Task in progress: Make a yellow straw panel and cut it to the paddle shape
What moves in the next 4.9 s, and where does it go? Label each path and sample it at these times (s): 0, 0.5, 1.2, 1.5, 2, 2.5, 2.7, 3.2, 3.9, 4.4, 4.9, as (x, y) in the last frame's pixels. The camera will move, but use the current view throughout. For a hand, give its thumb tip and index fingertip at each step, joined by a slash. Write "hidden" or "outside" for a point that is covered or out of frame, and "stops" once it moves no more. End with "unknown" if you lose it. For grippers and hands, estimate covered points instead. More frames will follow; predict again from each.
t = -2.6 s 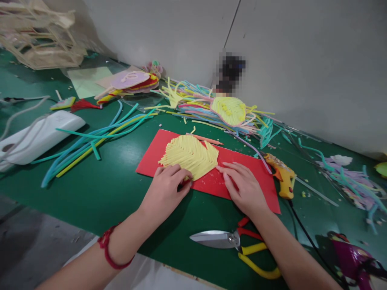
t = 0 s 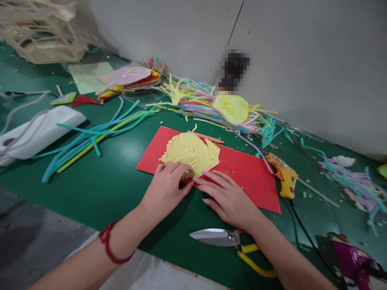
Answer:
yellow woven straw panel: (190, 154) (190, 154) (191, 154) (191, 154) (191, 154) (191, 155) (192, 156) (195, 157) (204, 152) (216, 147) (210, 149)
left hand: (190, 180)/(191, 175) (188, 182)/(192, 176) (189, 177)/(194, 177) (190, 177)/(196, 177) (190, 178)/(196, 178) (188, 176)/(195, 174) (176, 167)/(182, 163) (174, 157)/(172, 140) (191, 135)/(192, 123) (194, 139)/(197, 137) (202, 161)/(208, 149)
right hand: (206, 198)/(197, 189) (206, 196)/(197, 189) (208, 193)/(203, 183) (208, 192)/(202, 184) (217, 178)/(216, 164) (216, 178)/(215, 161) (224, 169)/(221, 160) (224, 156)/(221, 151) (220, 154)/(218, 160) (236, 149)/(230, 148) (231, 153)/(226, 153)

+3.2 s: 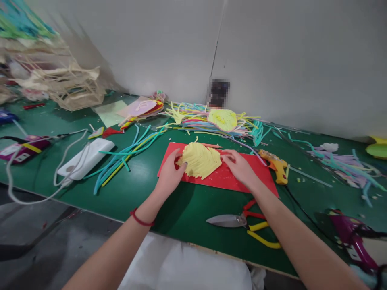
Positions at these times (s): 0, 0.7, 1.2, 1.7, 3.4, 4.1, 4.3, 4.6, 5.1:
yellow woven straw panel: (201, 160) (207, 155) (215, 150) (211, 152) (210, 103) (224, 124) stops
orange-yellow hot glue gun: (277, 165) (277, 165) (277, 165) (277, 165) hidden (259, 152) (250, 151) (255, 153) (245, 152)
left hand: (185, 162)/(181, 150) (196, 144)/(194, 135) (198, 146)/(200, 145) (206, 161)/(209, 153) (215, 119)/(216, 112) (227, 134)/(227, 125) (223, 133)/(223, 125) stops
right hand: (223, 156)/(221, 153) (219, 154)/(219, 160) (229, 148)/(227, 149) (226, 152)/(224, 153) unknown

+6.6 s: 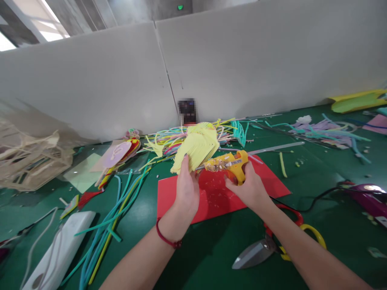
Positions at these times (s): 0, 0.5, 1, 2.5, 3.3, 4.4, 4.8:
yellow woven straw panel: (196, 151) (196, 150) (196, 151) (196, 151) (195, 151) (212, 161) (211, 160)
orange-yellow hot glue gun: (230, 164) (231, 163) (235, 160) (246, 154) (252, 151) (249, 161) (249, 161)
left hand: (189, 154)/(191, 148) (189, 155)/(192, 148) (188, 155)/(190, 148) (188, 156)/(191, 148) (188, 155)/(191, 148) (206, 162)/(209, 155) (204, 161)/(209, 154)
right hand: (225, 177)/(235, 169) (227, 178)/(235, 168) (229, 174)/(239, 168) (236, 168)/(249, 164) (240, 163)/(255, 161) (220, 176)/(215, 173) (221, 176)/(220, 178)

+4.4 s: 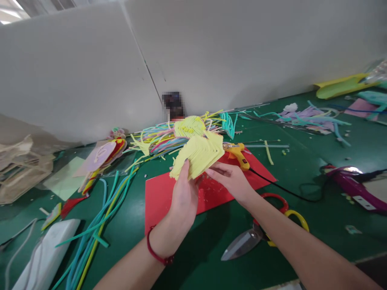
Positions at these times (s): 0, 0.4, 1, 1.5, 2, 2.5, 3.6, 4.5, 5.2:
yellow woven straw panel: (198, 156) (197, 156) (194, 154) (196, 155) (196, 155) (196, 155) (182, 189) stops
left hand: (190, 158)/(194, 151) (189, 158)/(194, 149) (187, 157)/(191, 149) (190, 158)/(189, 149) (190, 159)/(189, 149) (191, 159)/(187, 149) (148, 190)/(153, 185) (183, 235)/(182, 201) (184, 234)/(183, 202)
right hand: (205, 172)/(201, 169) (206, 172)/(206, 174) (207, 171)/(209, 176) (207, 172)/(209, 176) (206, 172)/(208, 176) (206, 171)/(208, 175) (215, 166)/(213, 173) (206, 216)/(194, 187) (207, 216)/(193, 189)

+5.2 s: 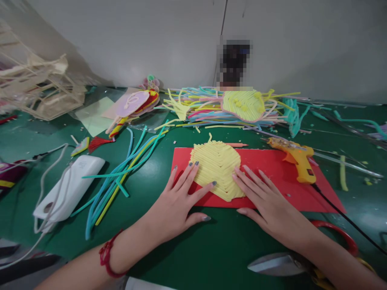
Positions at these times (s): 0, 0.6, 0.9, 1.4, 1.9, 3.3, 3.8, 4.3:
orange-yellow hot glue gun: (298, 158) (298, 158) (298, 158) (298, 158) (293, 153) (322, 160) stops
yellow paddle fan with pink rim and handle: (243, 105) (243, 105) (243, 105) (243, 105) (243, 105) (242, 102) (278, 51) (232, 208)
left hand: (209, 218)/(214, 184) (187, 179)/(193, 170) (192, 174)/(192, 157) (191, 173)/(195, 162) (191, 174)/(194, 159) (188, 174)/(194, 160) (187, 173)/(194, 158) (179, 173)/(198, 161)
right hand: (236, 210)/(233, 177) (237, 210)/(233, 176) (236, 210)/(233, 176) (239, 206)/(236, 172) (299, 163)/(305, 159) (251, 108)/(247, 111) (284, 84)/(277, 85) (269, 182)/(249, 185)

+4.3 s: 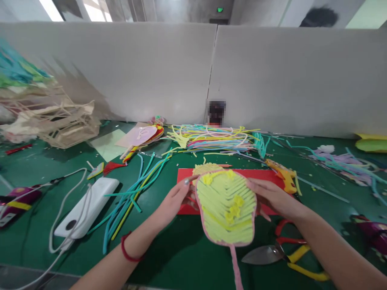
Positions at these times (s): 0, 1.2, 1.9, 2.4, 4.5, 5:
yellow woven straw panel: (206, 168) (206, 168) (206, 168) (214, 181) (205, 193) (192, 196)
yellow paddle fan with pink rim and handle: (226, 207) (201, 168) (223, 181) hidden hidden (213, 185)
scissors with red and yellow handles: (279, 253) (295, 244) (322, 240) stops
left hand: (190, 182)/(200, 177) (189, 161)/(187, 156) (204, 168)/(205, 166) (208, 161)/(209, 161) (193, 170)/(199, 171) (195, 168)/(198, 168)
right hand: (244, 185)/(235, 191) (297, 251)/(287, 246) (236, 224)/(225, 239) unknown

